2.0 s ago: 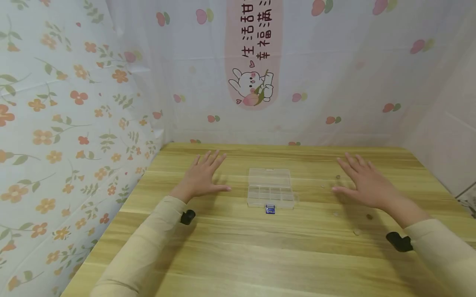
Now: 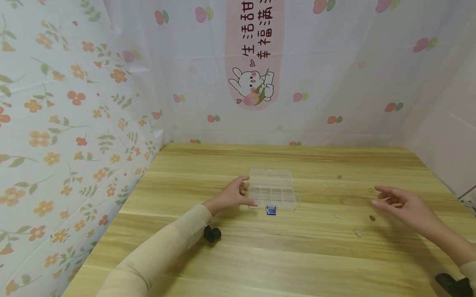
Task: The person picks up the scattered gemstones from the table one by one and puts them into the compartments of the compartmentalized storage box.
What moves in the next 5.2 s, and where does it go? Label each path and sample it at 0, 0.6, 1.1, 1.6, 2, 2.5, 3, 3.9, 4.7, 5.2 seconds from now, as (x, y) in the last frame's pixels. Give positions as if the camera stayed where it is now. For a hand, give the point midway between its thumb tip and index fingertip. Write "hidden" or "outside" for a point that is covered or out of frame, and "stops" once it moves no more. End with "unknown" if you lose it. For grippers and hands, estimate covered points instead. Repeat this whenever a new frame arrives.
amber gemstone: (372, 218) (372, 218) (372, 218) (372, 218) (372, 218) (372, 218) (372, 218) (371, 217) (356, 206) (334, 197)
right hand: (380, 196) (379, 207) (375, 212) (373, 214) (373, 216) (373, 218) (373, 218) (373, 218) (358, 208) (336, 199)

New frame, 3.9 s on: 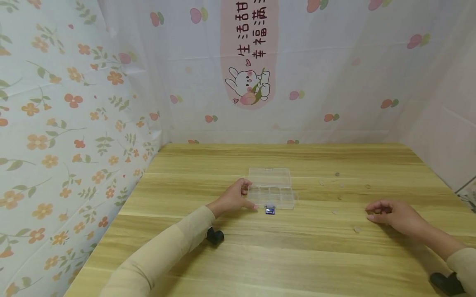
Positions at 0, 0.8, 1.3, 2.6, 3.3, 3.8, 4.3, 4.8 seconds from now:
amber gemstone: (369, 213) (354, 202) (331, 195) (286, 184) (267, 181) (258, 185) (253, 187) (253, 188)
right hand: (370, 214) (356, 204) (334, 196) (288, 186) (269, 184) (260, 187) (255, 189) (255, 190)

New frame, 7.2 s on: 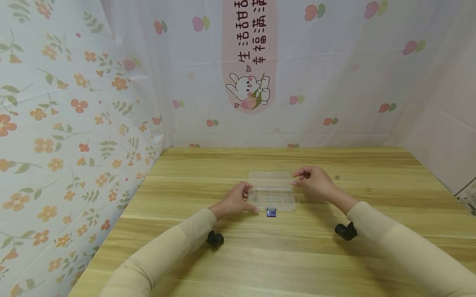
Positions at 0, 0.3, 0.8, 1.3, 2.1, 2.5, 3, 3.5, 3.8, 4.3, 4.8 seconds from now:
right hand: (296, 180) (308, 180) (327, 178) (347, 178) (370, 183) (371, 188) (370, 189) (368, 189) (369, 190) (369, 191) (363, 186)

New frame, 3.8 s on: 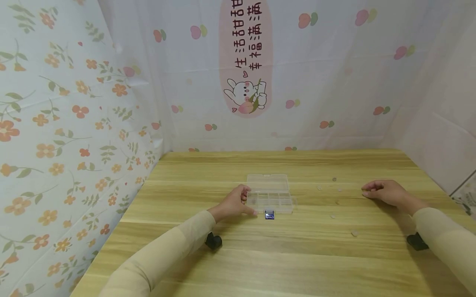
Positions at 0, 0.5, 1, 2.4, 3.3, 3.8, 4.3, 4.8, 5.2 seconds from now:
pale yellow gemstone: (364, 191) (363, 192) (357, 187) (311, 180) (286, 181) (273, 184) (266, 185) (262, 190) (261, 193)
right hand: (366, 191) (365, 193) (360, 188) (314, 180) (288, 182) (276, 187) (268, 187) (265, 192) (264, 194)

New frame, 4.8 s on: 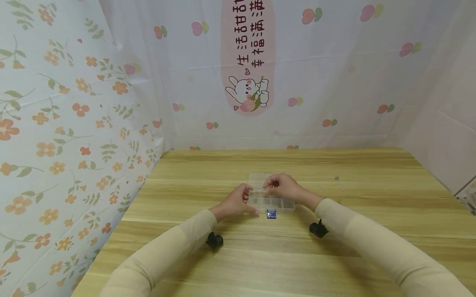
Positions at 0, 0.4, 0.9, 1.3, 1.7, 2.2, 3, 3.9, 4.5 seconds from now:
right hand: (267, 191) (266, 193) (265, 194) (265, 195) (265, 194) (272, 190) (301, 179) (333, 181) (345, 184)

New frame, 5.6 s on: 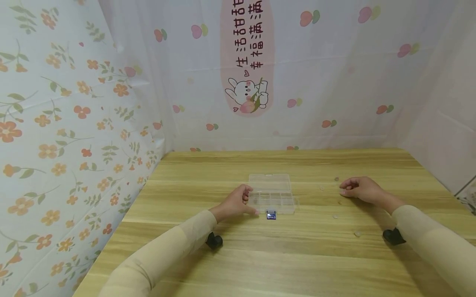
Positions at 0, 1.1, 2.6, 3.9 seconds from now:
clear whitish gemstone: (341, 190) (340, 190) (322, 182) (287, 185)
right hand: (343, 191) (343, 193) (324, 182) (291, 188)

